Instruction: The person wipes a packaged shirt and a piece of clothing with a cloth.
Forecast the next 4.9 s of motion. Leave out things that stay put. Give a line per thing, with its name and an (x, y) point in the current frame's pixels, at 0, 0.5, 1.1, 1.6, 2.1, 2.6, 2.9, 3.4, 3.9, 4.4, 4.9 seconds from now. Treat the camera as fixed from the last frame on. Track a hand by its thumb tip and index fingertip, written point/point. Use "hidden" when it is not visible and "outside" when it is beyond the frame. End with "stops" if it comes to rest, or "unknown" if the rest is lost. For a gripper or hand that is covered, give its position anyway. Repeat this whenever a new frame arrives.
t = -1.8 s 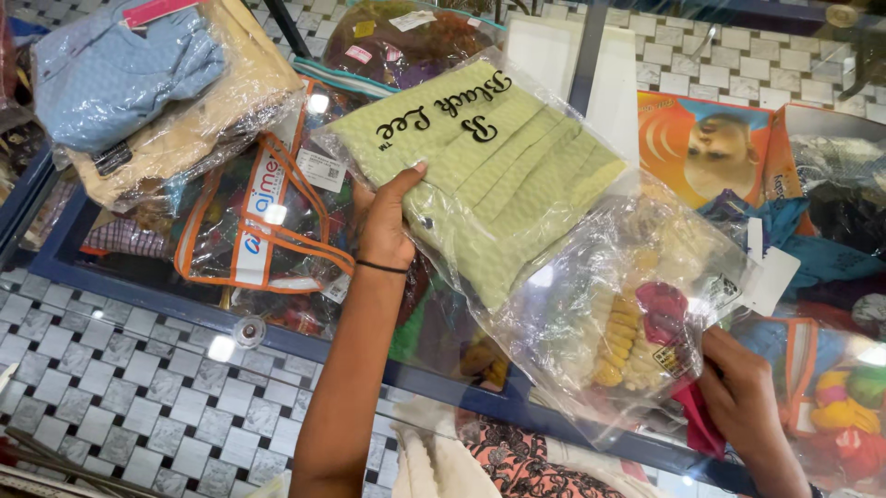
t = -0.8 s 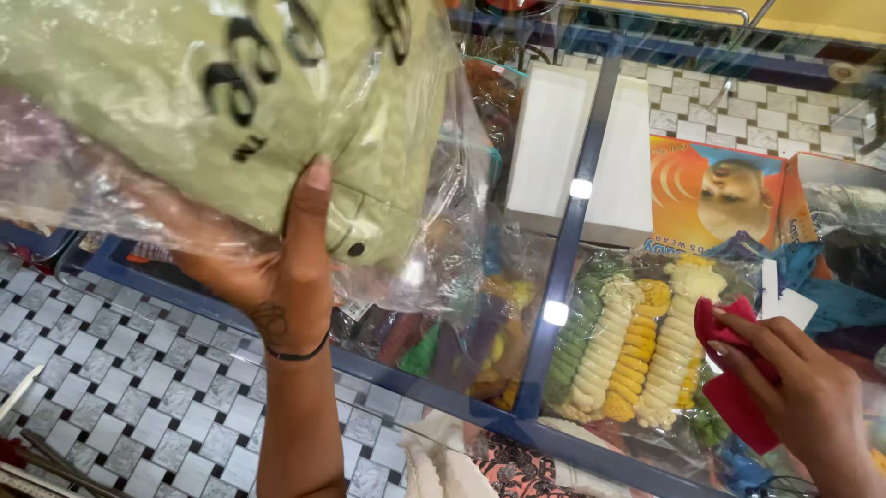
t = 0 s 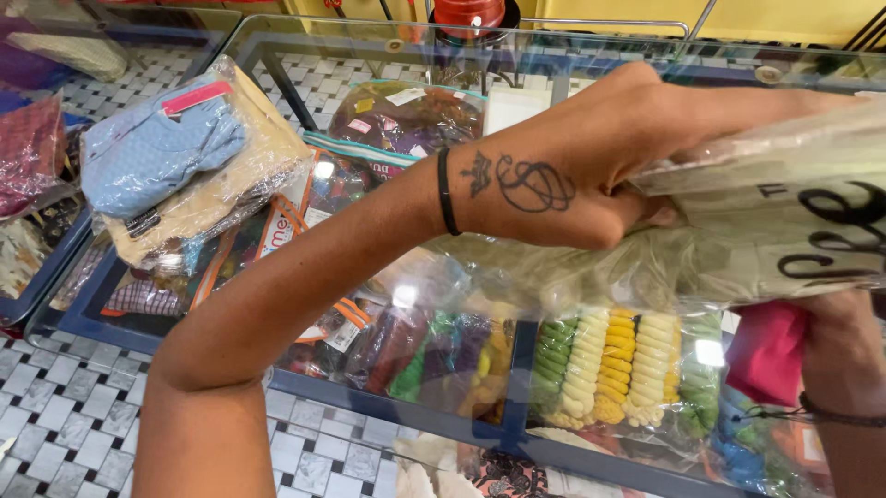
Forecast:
green shirt in clear plastic bag: (734, 228) (574, 267) (561, 286) (505, 283) (501, 280) (501, 282) (499, 287) (506, 297) (500, 281) (486, 282) (489, 273)
pink cloth: (766, 353) (785, 317) (810, 272) (826, 334) (791, 372) (629, 314) (614, 293) (594, 319) (606, 300) stops
left hand: (628, 185)/(805, 109) (406, 205)/(417, 158) (440, 304)/(395, 248) (602, 391)/(584, 313) (608, 366)/(614, 318) (615, 363)/(620, 339) (487, 283)/(446, 240) (363, 240)/(321, 223) (647, 424)/(650, 333) (661, 391)/(685, 356) (664, 407)/(675, 351)
right hand: (778, 286)/(757, 282) (594, 388)/(591, 363) (815, 213)/(800, 216) (855, 292)/(795, 285) (794, 337)/(794, 317) (612, 297)/(618, 258) (599, 340)/(623, 269) (591, 363)/(597, 299) (556, 374)/(527, 333) (485, 358)/(451, 305) (470, 352)/(441, 291)

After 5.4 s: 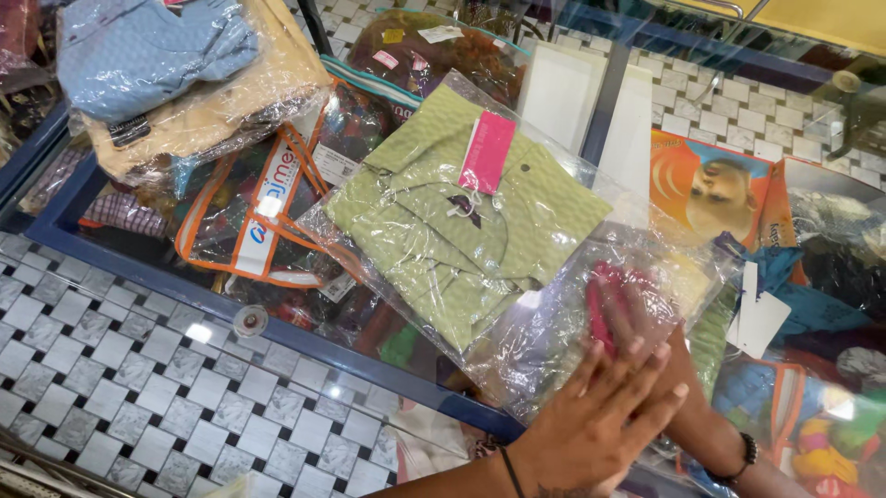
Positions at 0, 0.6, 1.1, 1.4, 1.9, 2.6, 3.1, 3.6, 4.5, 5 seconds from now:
green shirt in clear plastic bag: (512, 249) (515, 257) (509, 262) (504, 260) (502, 263) (502, 255) (510, 246) (502, 210) (497, 205) (499, 202)
pink cloth: (620, 307) (558, 336) (582, 303) (566, 293) (590, 261) (583, 278) (530, 321) (469, 291) (459, 273) (482, 255)
left hand: (646, 459)/(674, 379) (544, 339)/(524, 256) (499, 318)/(453, 245) (498, 320)/(464, 246) (498, 322)/(487, 257) (500, 318)/(489, 252) (500, 314)/(452, 234) (476, 238)/(459, 180) (467, 190)/(462, 144) (469, 189)/(462, 143)
right hand: (582, 347)/(591, 288) (556, 378)/(541, 324) (565, 327)/(564, 272) (567, 314)/(551, 274) (576, 272)/(581, 252) (585, 300)/(578, 256) (522, 350)/(512, 310) (460, 322)/(442, 289) (467, 319)/(443, 284) (489, 311)/(458, 269)

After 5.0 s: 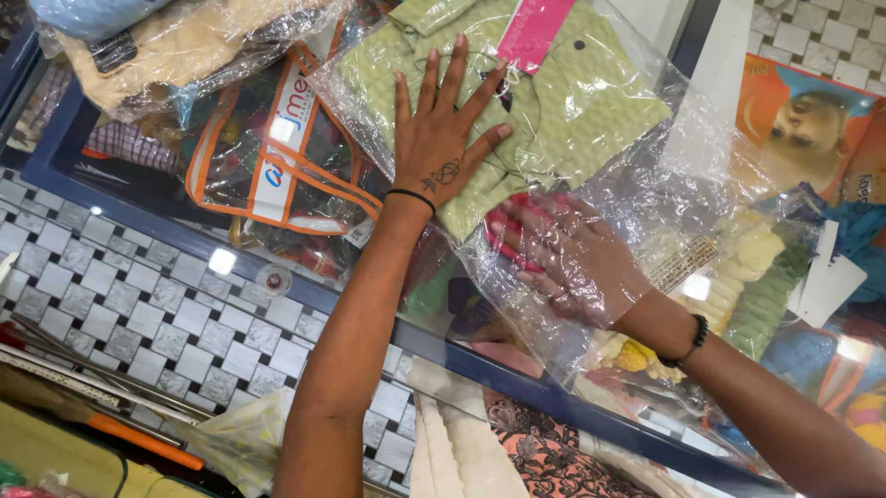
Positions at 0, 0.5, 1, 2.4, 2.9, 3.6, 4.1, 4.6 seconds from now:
green shirt in clear plastic bag: (547, 145) (544, 146) (535, 148) (537, 134) (537, 141) (545, 148) (543, 156) (552, 196)
pink cloth: (529, 231) (603, 205) (560, 235) (634, 194) (685, 191) (826, 258) outside outside
left hand: (510, 129)/(504, 65) (507, 126)/(501, 60) (504, 124)/(496, 55) (547, 293)/(496, 165) (538, 297)/(490, 169) (536, 297)/(490, 172) (411, 225)/(368, 193) (422, 302)/(396, 245)
right hand: (530, 283)/(495, 236) (595, 253)/(572, 208) (563, 288)/(560, 252) (605, 243)/(594, 186) (664, 247)/(657, 190) (828, 269)/(834, 227) (817, 168)/(828, 134) (750, 254)/(737, 208)

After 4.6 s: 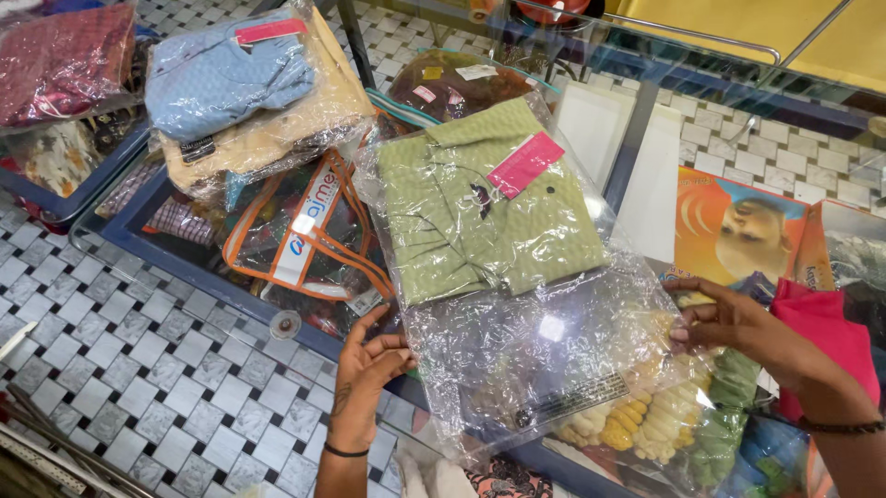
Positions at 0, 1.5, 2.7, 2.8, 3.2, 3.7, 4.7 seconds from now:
green shirt in clear plastic bag: (515, 270) (481, 271) (505, 300) (508, 303) (511, 314) (502, 341) (518, 356)
left hand: (405, 349)/(389, 303) (363, 299)/(370, 278) (415, 256)/(396, 210) (417, 273)/(389, 215) (399, 299)/(368, 235) (380, 322)/(375, 291) (402, 356)/(420, 313)
right hand: (676, 321)/(664, 287) (630, 262)/(602, 253) (614, 222)/(617, 201) (620, 239)/(629, 206) (635, 279)/(630, 252) (621, 321)/(628, 346) (576, 292)/(513, 205)

